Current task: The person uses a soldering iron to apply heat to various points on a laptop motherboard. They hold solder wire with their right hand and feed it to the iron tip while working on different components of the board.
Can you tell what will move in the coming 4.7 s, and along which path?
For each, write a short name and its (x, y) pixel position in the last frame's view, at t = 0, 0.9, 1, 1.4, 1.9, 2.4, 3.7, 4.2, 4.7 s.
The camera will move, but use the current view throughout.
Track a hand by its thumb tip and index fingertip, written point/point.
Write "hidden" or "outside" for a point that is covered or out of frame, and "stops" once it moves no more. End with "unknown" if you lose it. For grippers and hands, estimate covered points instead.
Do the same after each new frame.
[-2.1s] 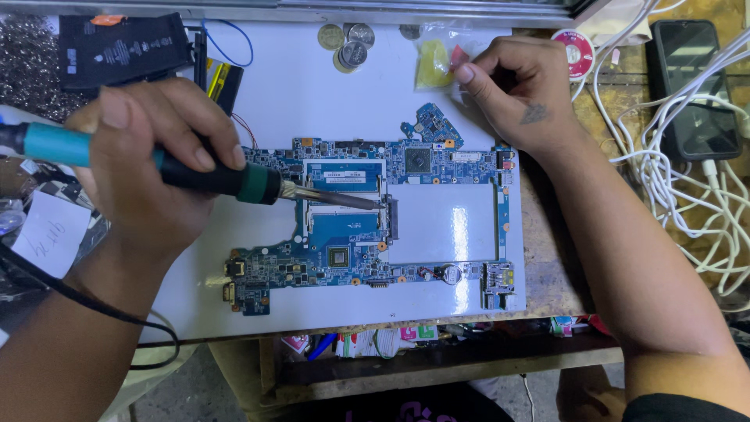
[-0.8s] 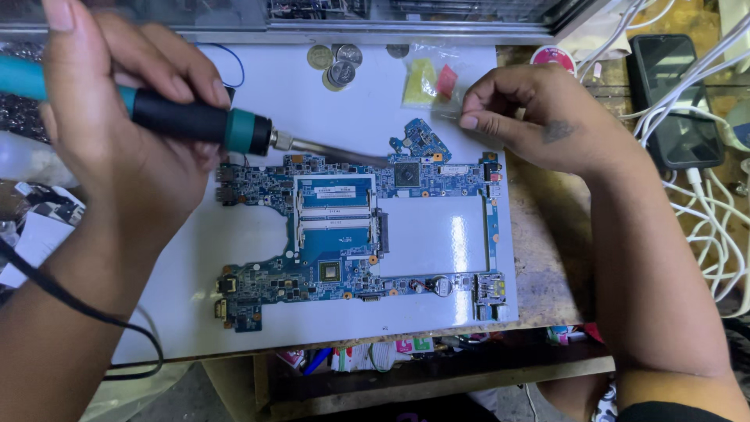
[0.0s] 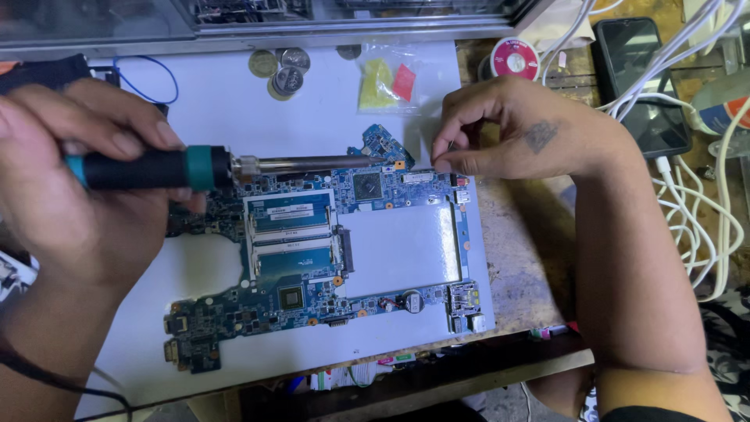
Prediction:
teal and black soldering iron: (176, 169) (261, 215) (261, 214) (272, 216) (277, 219) (281, 218) (287, 232) stops
left hand: (6, 121)/(117, 167) (193, 203)/(215, 218) (199, 203)/(218, 217) (215, 210)/(231, 220) (226, 210)/(242, 222) (238, 207)/(248, 220) (250, 251)/(253, 243) (260, 258)/(264, 245) (262, 256)/(264, 247)
right hand: (447, 174)/(435, 163) (447, 188)/(446, 175) (446, 188)/(447, 175) (446, 188)/(445, 175) (446, 191)/(442, 177) (444, 188)/(443, 176) (446, 192)/(440, 178) (448, 187)/(446, 175) (452, 190)/(447, 178)

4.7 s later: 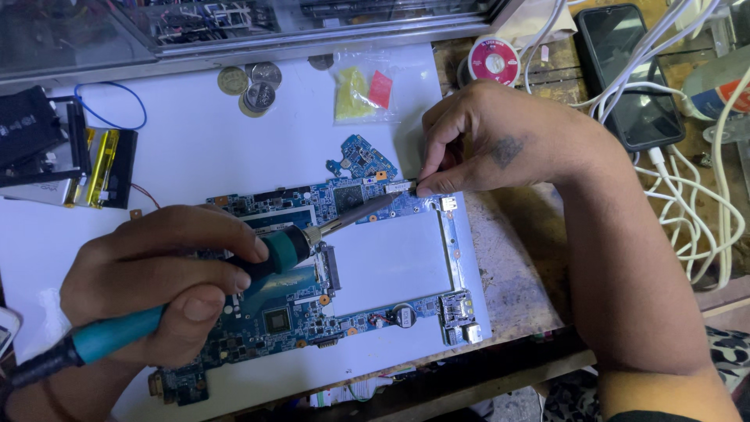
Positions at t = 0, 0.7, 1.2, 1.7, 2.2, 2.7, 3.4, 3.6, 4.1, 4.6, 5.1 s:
teal and black soldering iron: (258, 259) (256, 260) (241, 264) (249, 262) (246, 264) (267, 264) (271, 264) (273, 265) stops
left hand: (225, 289)/(234, 274) (217, 292)/(230, 272) (182, 299)/(206, 280) (199, 290)/(217, 275) (193, 295)/(213, 274) (239, 300)/(243, 279) (242, 307)/(248, 283) (244, 309)/(250, 284) (254, 304)/(254, 282) (250, 313)/(254, 284) (253, 304)/(253, 282)
right hand: (431, 198)/(425, 186) (428, 198)/(424, 186) (426, 200)/(420, 185) (426, 198)/(419, 186) (430, 195)/(421, 181) (436, 180)/(418, 174) (436, 189)/(424, 177) stops

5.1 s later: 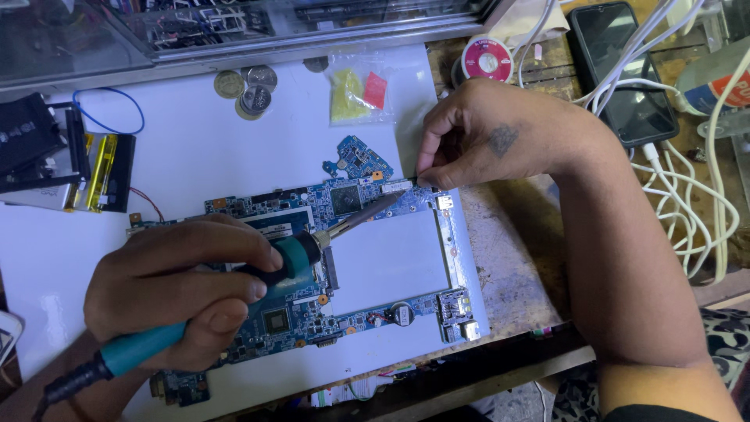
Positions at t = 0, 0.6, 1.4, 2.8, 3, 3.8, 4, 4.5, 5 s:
teal and black soldering iron: (274, 264) (263, 265) (274, 268) (275, 263) (274, 262) (276, 266) (275, 266) (259, 260) (249, 265)
thin piece of solder wire: (416, 181) (380, 103) hidden hidden hidden hidden hidden hidden hidden
left hand: (249, 304)/(250, 283) (232, 306)/(239, 282) (247, 306)/(247, 283) (247, 298)/(249, 276) (239, 302)/(247, 278) (245, 304)/(249, 280) (248, 304)/(250, 278) (211, 270)/(226, 269) (200, 290)/(212, 282)
right hand: (429, 188)/(422, 176) (389, 98)/(400, 95) (371, 105)/(384, 94) (373, 106)/(383, 96) stops

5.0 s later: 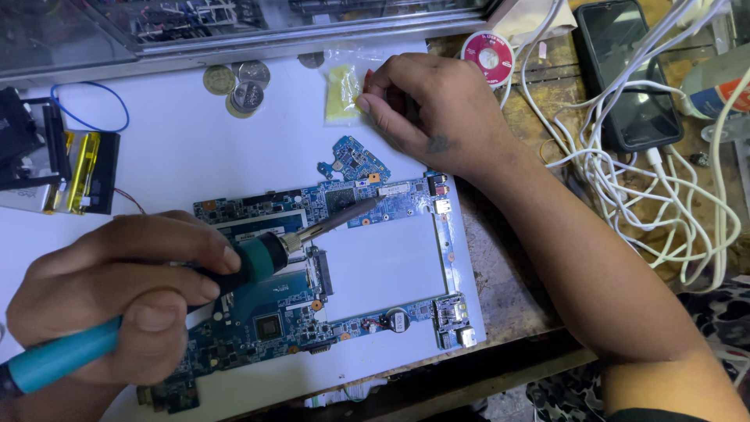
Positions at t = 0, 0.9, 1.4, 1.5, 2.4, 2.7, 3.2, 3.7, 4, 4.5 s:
teal and black soldering iron: (234, 268) (81, 147) (134, 220) (158, 223) (223, 277) (225, 277) (224, 275) (110, 236) (98, 265) (94, 277)
left hand: (180, 296)/(196, 286) outside/(39, 170) (55, 206)/(69, 195) (81, 215)/(105, 211) (186, 309)/(192, 288) (187, 308)/(193, 291) (177, 298)/(184, 289) outside/(58, 238) outside/(43, 252) outside/(42, 271)
right hand: (366, 107)/(375, 92) (381, 105)/(378, 93) (406, 107)/(394, 72) (413, 120)/(412, 106) (437, 207)/(423, 164) (441, 204)/(423, 167) (442, 203)/(428, 170) (439, 197)/(426, 167) (441, 191)/(436, 166) (443, 187)/(436, 163)

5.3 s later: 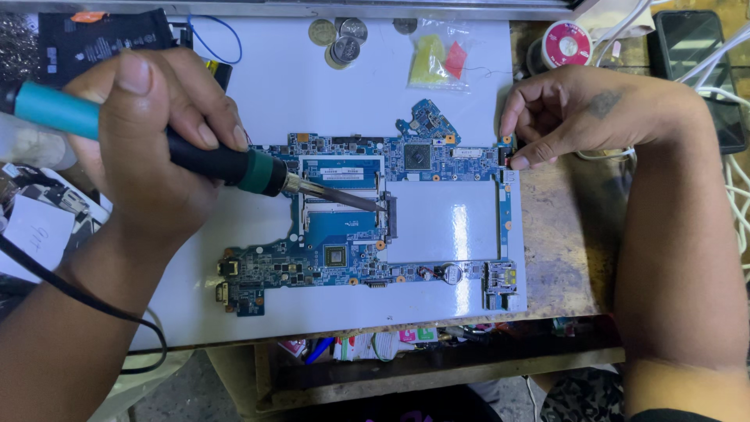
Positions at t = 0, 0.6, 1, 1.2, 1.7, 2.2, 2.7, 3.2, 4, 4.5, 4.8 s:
teal and black soldering iron: (232, 165) (229, 162) (222, 156) (216, 145) (241, 115) (279, 94) (274, 93) (282, 141) (318, 177) (328, 179) (329, 179)
thin piece of solder wire: (484, 71) (484, 71) (484, 71) (484, 71) hidden hidden hidden (477, 80) (473, 149) (470, 156) (473, 118)
left hand: (132, 71)/(187, 149) (125, 66)/(185, 146) (115, 54)/(182, 138) (99, 42)/(175, 129) (131, 56)/(186, 102) (204, 94)/(242, 89) (167, 87)/(219, 90) (198, 121)/(235, 145) (273, 189)/(283, 194) (289, 199)/(297, 201) (297, 203)/(300, 201)
right hand: (510, 170)/(508, 149) (511, 171)/(509, 150) (514, 172)/(509, 150) (516, 169)/(509, 149) (516, 172)/(503, 146) (511, 101)/(521, 92) (489, 72)/(508, 31) (499, 83)/(493, 71) (497, 153)/(494, 140) (491, 159)/(490, 149) (493, 127)/(494, 116)

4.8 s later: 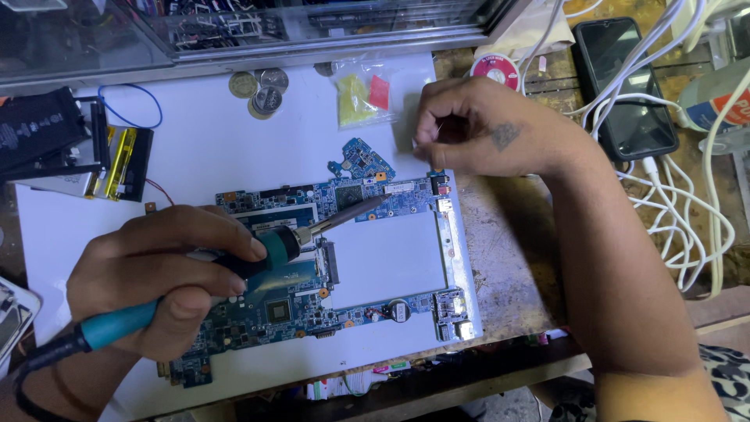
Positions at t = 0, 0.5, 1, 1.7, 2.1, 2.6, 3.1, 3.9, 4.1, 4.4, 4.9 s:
thin piece of solder wire: (414, 150) (375, 112) hidden hidden hidden hidden hidden hidden hidden hidden hidden
left hand: (207, 300)/(228, 278) (192, 271)/(222, 270) (181, 276)/(216, 270) (174, 265)/(211, 268) (177, 276)/(214, 270) (179, 274)/(215, 268) (181, 273)/(218, 268) (187, 274)/(220, 269) (190, 277)/(222, 269) stops
right hand: (430, 161)/(429, 150) (379, 120)/(397, 116) (378, 128)/(395, 122) (385, 126)/(395, 121) stops

